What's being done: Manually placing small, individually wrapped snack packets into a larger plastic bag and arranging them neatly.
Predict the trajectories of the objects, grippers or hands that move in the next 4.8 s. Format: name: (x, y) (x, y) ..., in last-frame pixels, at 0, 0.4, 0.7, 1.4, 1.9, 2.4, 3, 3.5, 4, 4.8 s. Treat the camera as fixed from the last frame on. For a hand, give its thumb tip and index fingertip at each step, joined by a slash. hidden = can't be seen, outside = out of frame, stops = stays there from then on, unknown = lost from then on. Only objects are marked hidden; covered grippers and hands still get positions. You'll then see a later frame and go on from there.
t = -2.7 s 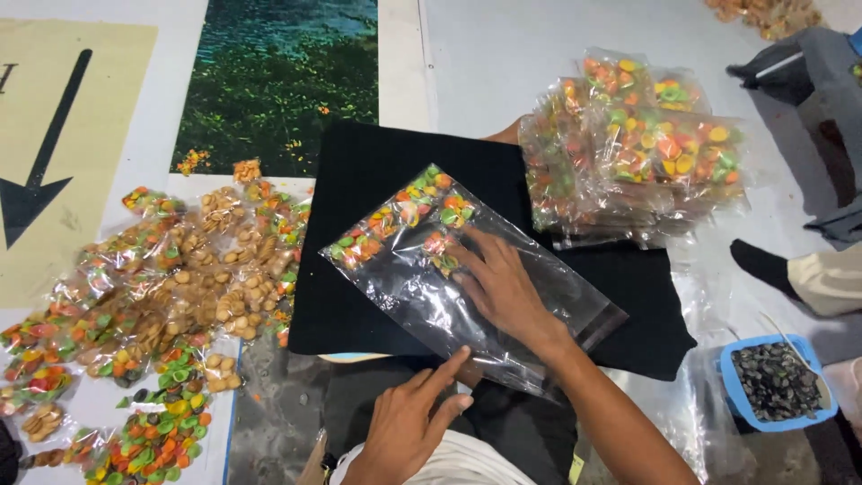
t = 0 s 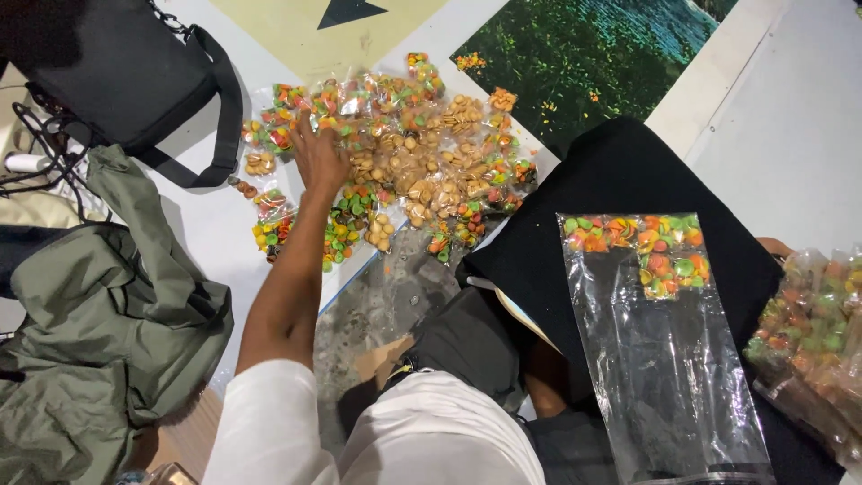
small colorful snack packet: hidden (331, 106) (438, 223) (601, 385) (626, 372) (613, 378) (605, 378) (614, 406) (665, 460) (678, 484)
left hand: (344, 152)/(338, 145) (344, 121)/(349, 116) (415, 193)/(422, 183) (593, 395)/(611, 339) (606, 405)/(612, 397) (598, 397)/(592, 387) (598, 395)/(613, 372) (603, 426)/(635, 427) (618, 467)/(645, 458) outside

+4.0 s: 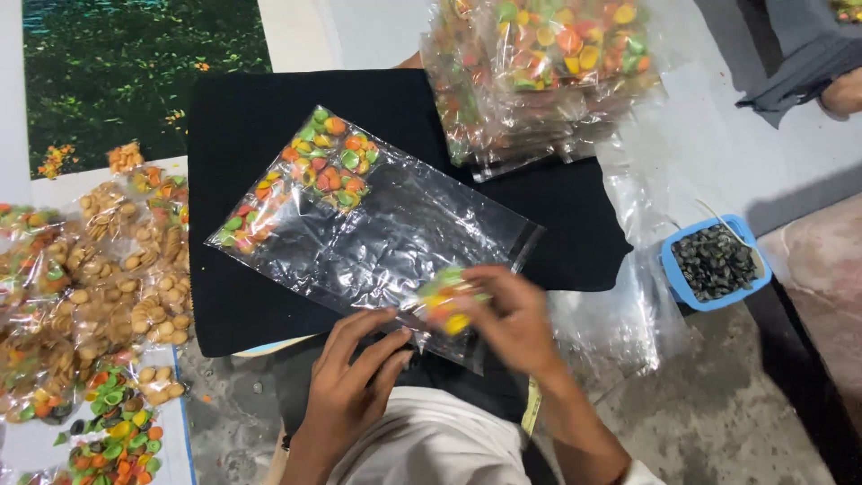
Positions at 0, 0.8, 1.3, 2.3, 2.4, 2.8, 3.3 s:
large clear plastic bag: (374, 236) (380, 228) (391, 236) (383, 241) (386, 240) (394, 244) (405, 238)
small colorful snack packet: (448, 300) (489, 291) (445, 280) (316, 217) (315, 218) (317, 212) (332, 213)
left hand: (406, 357)/(406, 336) (482, 372)/(481, 335) (461, 389)/(456, 330) (449, 398)/(450, 335) (451, 398)/(450, 334) (436, 395)/(446, 340) (359, 243)/(319, 187)
right hand: (466, 306)/(468, 276) (502, 291)/(500, 282) (463, 282)/(456, 268) (356, 246)/(325, 221) (350, 259)/(326, 233) (350, 267)/(337, 223) (372, 252)/(360, 200)

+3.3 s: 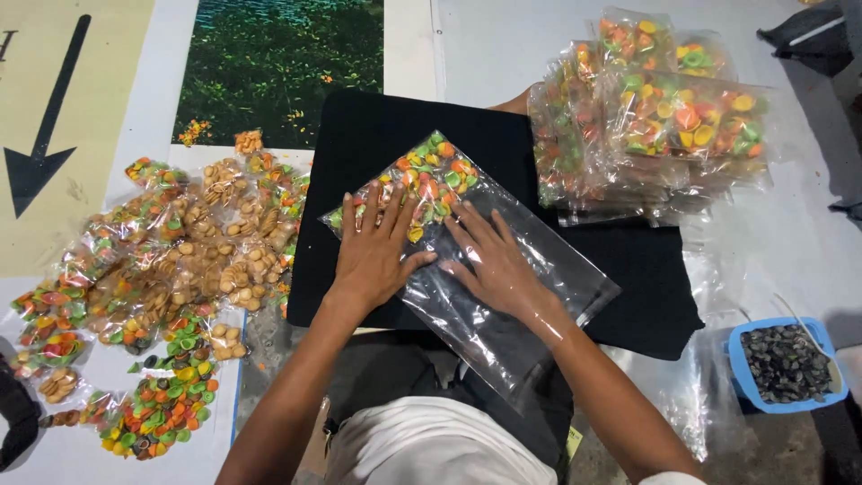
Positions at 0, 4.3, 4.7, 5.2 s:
small colorful snack packet: hidden (251, 87) (494, 159) (508, 172)
left hand: (434, 254)/(410, 198) (227, 85)/(230, 82) (492, 142)/(495, 143) (504, 167)/(504, 170)

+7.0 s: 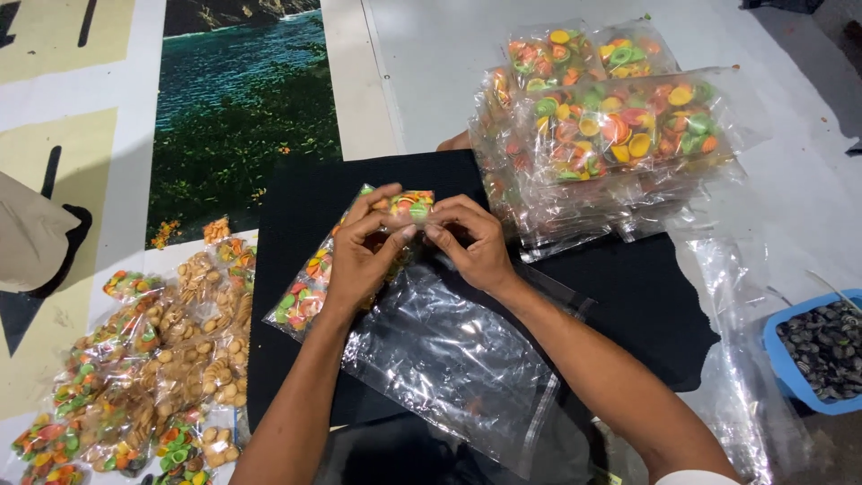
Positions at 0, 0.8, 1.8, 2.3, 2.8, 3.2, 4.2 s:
large clear plastic bag: (431, 330) (431, 330) (431, 330) (431, 330) (431, 330) (431, 330) (429, 298)
small colorful snack packet: (409, 209) (414, 217) (422, 226) (417, 228) (410, 217) (416, 223) (496, 305)
left hand: (415, 229)/(414, 222) (425, 238)/(402, 194) (415, 225)/(418, 217) (413, 222)/(415, 210) (415, 232)/(400, 201) (427, 244)/(416, 207) (348, 195)/(357, 192)
right hand: (431, 225)/(426, 221) (429, 225)/(433, 190) (419, 238)/(421, 215) (423, 233)/(423, 224) (428, 233)/(425, 229) (432, 228)/(432, 191) (520, 317)/(532, 285)

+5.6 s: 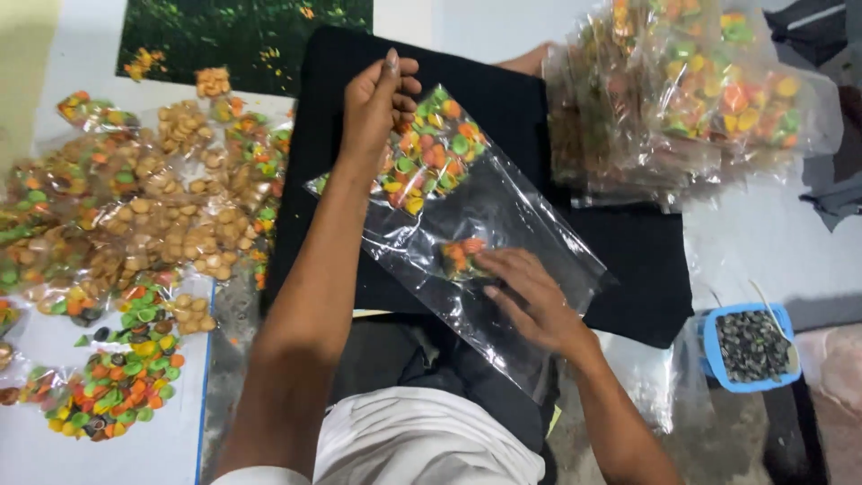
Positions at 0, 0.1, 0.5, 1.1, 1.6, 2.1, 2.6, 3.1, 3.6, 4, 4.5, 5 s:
large clear plastic bag: (461, 240) (460, 242) (453, 237) (463, 245) (465, 252) (473, 255) (470, 255) (476, 257) (470, 255) stops
small colorful snack packet: (462, 259) (437, 259) (342, 251) (338, 252) (380, 241) (404, 254) stops
left hand: (394, 57)/(418, 65) (389, 56)/(414, 67) (382, 49)/(406, 61) (387, 55)/(407, 64) (442, 96)/(446, 93) (441, 88)/(451, 101) (442, 91)/(450, 104) (449, 97)/(455, 110) (468, 148)/(477, 115) (462, 155)/(478, 125) stops
right hand: (489, 296)/(477, 260) (467, 285)/(453, 252) (407, 251)/(384, 225) (391, 278)/(370, 240) (388, 278)/(374, 228) (424, 243)/(409, 200) (442, 252)/(435, 207) (457, 243)/(457, 200) (452, 242)/(467, 185) (446, 232)/(461, 173) (446, 234)/(465, 175) (442, 251)/(457, 187)

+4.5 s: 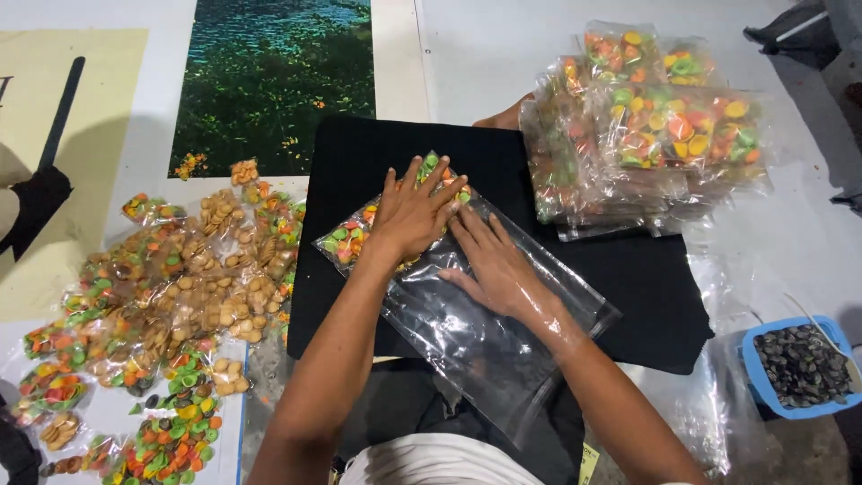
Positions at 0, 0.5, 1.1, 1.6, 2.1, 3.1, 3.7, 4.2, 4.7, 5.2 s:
large clear plastic bag: (465, 290) (462, 288) (456, 287) (449, 285) (456, 311) (413, 346) (397, 301) (401, 274) (402, 261) (410, 240)
left hand: (452, 204)/(465, 180) (450, 204)/(465, 179) (422, 214)/(424, 173) (414, 367)/(420, 301) (388, 364)/(404, 342) (353, 346)/(358, 335) (338, 320)/(339, 307) (339, 293)/(325, 261) (353, 296)/(338, 269) (335, 275)/(342, 269)
right hand: (441, 273)/(454, 220) (439, 288)/(447, 231) (515, 401)/(505, 348) (571, 324)/(591, 291) (592, 358)/(572, 326) (479, 332)/(473, 317) (484, 267)/(480, 290) (477, 254)/(478, 271) (472, 250)/(480, 226) (479, 244)/(480, 235)

